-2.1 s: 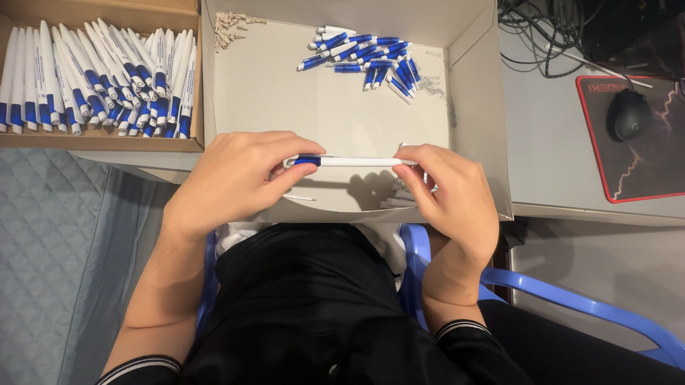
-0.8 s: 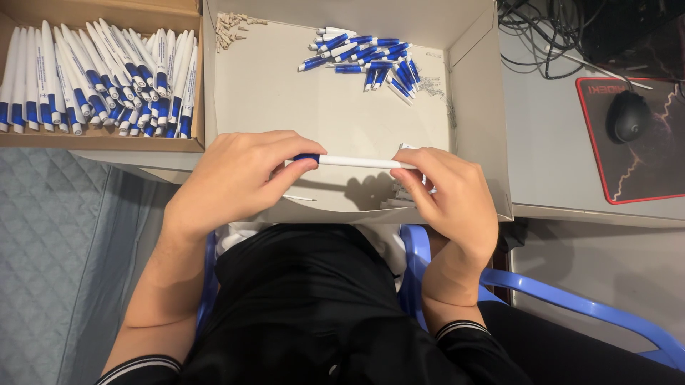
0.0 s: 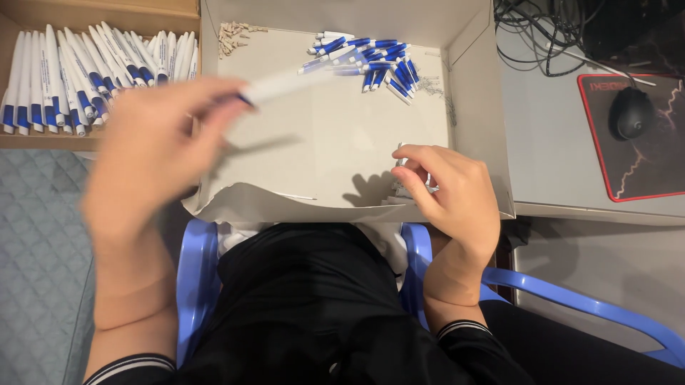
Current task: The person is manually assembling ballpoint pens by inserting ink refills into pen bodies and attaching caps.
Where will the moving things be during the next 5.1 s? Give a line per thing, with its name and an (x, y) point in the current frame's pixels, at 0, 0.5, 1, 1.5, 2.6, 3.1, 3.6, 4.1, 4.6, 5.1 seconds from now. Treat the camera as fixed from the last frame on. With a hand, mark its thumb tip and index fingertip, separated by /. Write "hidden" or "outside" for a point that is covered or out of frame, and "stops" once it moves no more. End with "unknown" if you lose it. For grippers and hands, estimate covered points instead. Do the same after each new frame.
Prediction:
white pen with blue grip: (276, 87) (136, 57) (172, 61) stops
thin white ink refill: hidden hidden hidden hidden (287, 193) (305, 158) (324, 120) (324, 126) stops
thin white ink refill: (280, 194) (280, 194) (280, 194) (280, 194) (284, 194) (272, 183) stops
left hand: (242, 108)/(248, 93) (117, 72)/(132, 70) (139, 75)/(121, 53) (280, 181)/(277, 172) (271, 181)/(273, 184) (286, 160)/(279, 160) (323, 130)/(319, 131) (315, 128)/(314, 137) stops
right hand: (399, 165)/(397, 162) (399, 163)/(395, 163) (400, 165)/(397, 167) (402, 166)/(396, 163) (402, 167)/(394, 163) (401, 168)/(395, 165) (474, 155)/(462, 163) (456, 76)/(449, 77) (429, 88)/(430, 82) (449, 66)/(440, 73)

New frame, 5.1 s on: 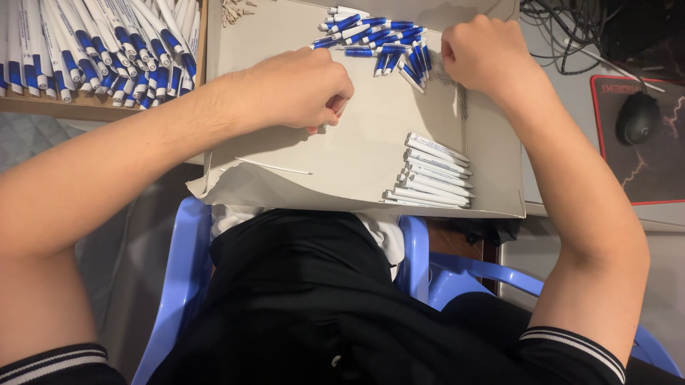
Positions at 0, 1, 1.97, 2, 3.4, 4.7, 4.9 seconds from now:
right hand: (466, 55)/(455, 62) (446, 57)/(442, 56) (448, 60)/(451, 67) (448, 59)/(450, 67) (433, 66)/(438, 50) (433, 71)/(432, 60) (437, 65)/(439, 48)

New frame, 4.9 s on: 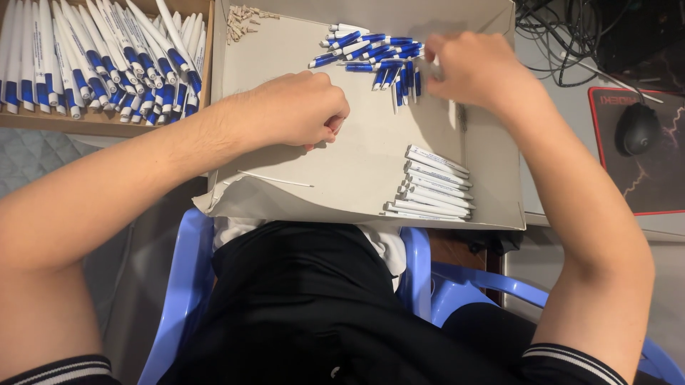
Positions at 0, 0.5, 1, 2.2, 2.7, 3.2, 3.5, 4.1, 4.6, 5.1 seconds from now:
thin white ink refill: (326, 130) (329, 130) (337, 129) (337, 128) (337, 130) (341, 129) (341, 129) (342, 124) (346, 88) (360, 96)
small metal spring: (427, 62) (411, 59) (352, 115) (349, 114) (346, 118) (349, 119) (350, 118) (354, 112) (375, 88) hidden
white pen barrel: (439, 158) (439, 158) (439, 158) hidden hidden hidden hidden (437, 155) (425, 104) (398, 115)
left hand: (321, 130)/(316, 140) (323, 131)/(318, 139) (323, 132)/(323, 140) (330, 140)/(323, 140) (328, 135)/(328, 131) (348, 126)/(352, 102) (343, 122)/(352, 109) (346, 126)/(341, 124) (362, 91)/(352, 90) (366, 99)/(353, 91)
right hand: (436, 78)/(437, 62) (419, 60)/(417, 63) (358, 115)/(354, 116) (361, 110)/(349, 112) (358, 121)/(349, 120) (357, 126)/(355, 129) (359, 128)/(352, 129) (432, 144)/(443, 153) (417, 108)/(415, 94) (392, 117)/(393, 108)

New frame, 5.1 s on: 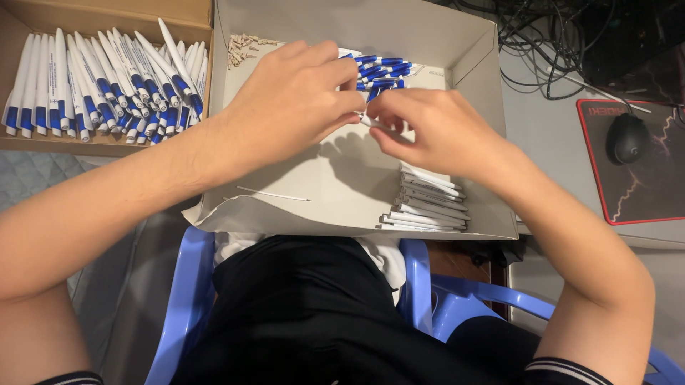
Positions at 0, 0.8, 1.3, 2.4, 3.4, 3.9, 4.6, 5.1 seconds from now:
white pen barrel: (386, 129) (357, 148) stops
blue and white pen cap: (321, 80) (321, 80) (321, 80) hidden hidden hidden (321, 80) (304, 58)
left hand: (355, 116)/(342, 108) (271, 32)/(275, 37) (241, 36)/(243, 49) (362, 129)/(364, 130) (354, 134)/(358, 139) (345, 147)/(357, 139) (311, 91)/(302, 76) (261, 46)/(265, 54)
right hand: (380, 132)/(381, 123) (359, 149)/(357, 141) (359, 157)/(356, 151) (359, 158)/(346, 148) (359, 157)/(356, 156) (360, 159)/(368, 160) (358, 158)/(362, 161) (358, 156)/(368, 160)

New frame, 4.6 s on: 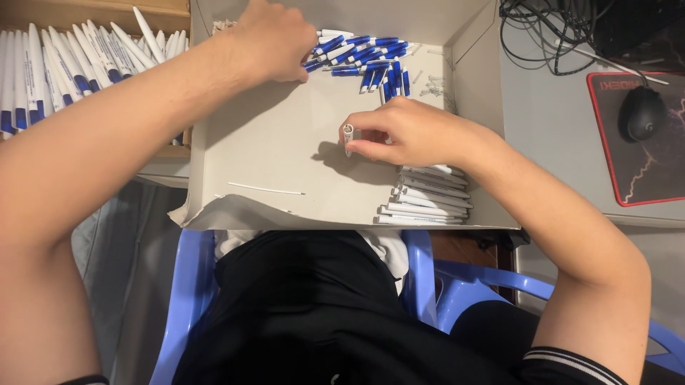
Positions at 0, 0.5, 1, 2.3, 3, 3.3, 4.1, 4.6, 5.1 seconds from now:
white pen barrel: (349, 140) (349, 139) (350, 138) (369, 128) (377, 157) (372, 154) (378, 156) (375, 161) (376, 165)
blue and white pen cap: (312, 65) (291, 43) (339, 99) (316, 132) (303, 157) (314, 157) (315, 164) (316, 168) (318, 170)
left hand: (303, 78)/(293, 63) (244, 32)/(248, 40) (307, 68)/(297, 88) (314, 145)/(328, 117) (335, 158)/(328, 157) (338, 168)/(333, 147) (331, 159)/(325, 167) (346, 179)/(331, 159) (340, 173)/(336, 162)
right hand: (351, 148)/(356, 151) (351, 146)/(363, 150) (354, 144)/(361, 147) (359, 136)/(357, 135) (423, 161)/(409, 155) (417, 157)/(404, 150) (416, 163)/(411, 151) (424, 157)/(412, 160) (431, 155)/(420, 181)

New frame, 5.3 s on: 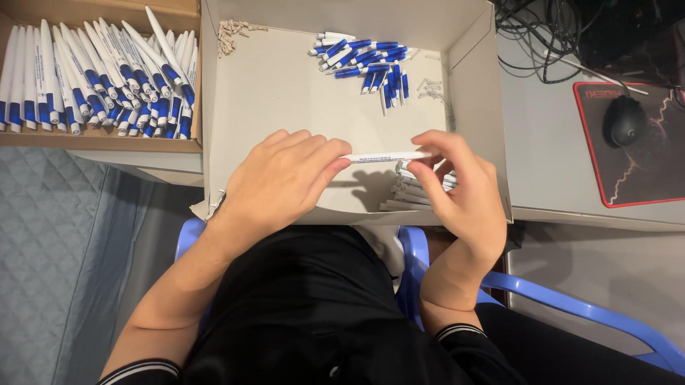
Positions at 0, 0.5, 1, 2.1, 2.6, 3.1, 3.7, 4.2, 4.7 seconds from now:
left hand: (342, 161)/(340, 160) (352, 175)/(337, 154) (350, 173)/(343, 156) (352, 179)/(339, 158) (345, 170)/(335, 171) (344, 168)/(331, 174) (351, 179)/(341, 162) (343, 168)/(331, 174) (353, 180)/(340, 161)
right hand: (414, 163)/(417, 146) (420, 160)/(415, 160) (428, 158)/(421, 182) (417, 161)/(411, 166) (423, 158)/(418, 186) (407, 168)/(405, 162) (418, 164)/(413, 186) (405, 171)/(402, 166) (411, 166)/(405, 171)

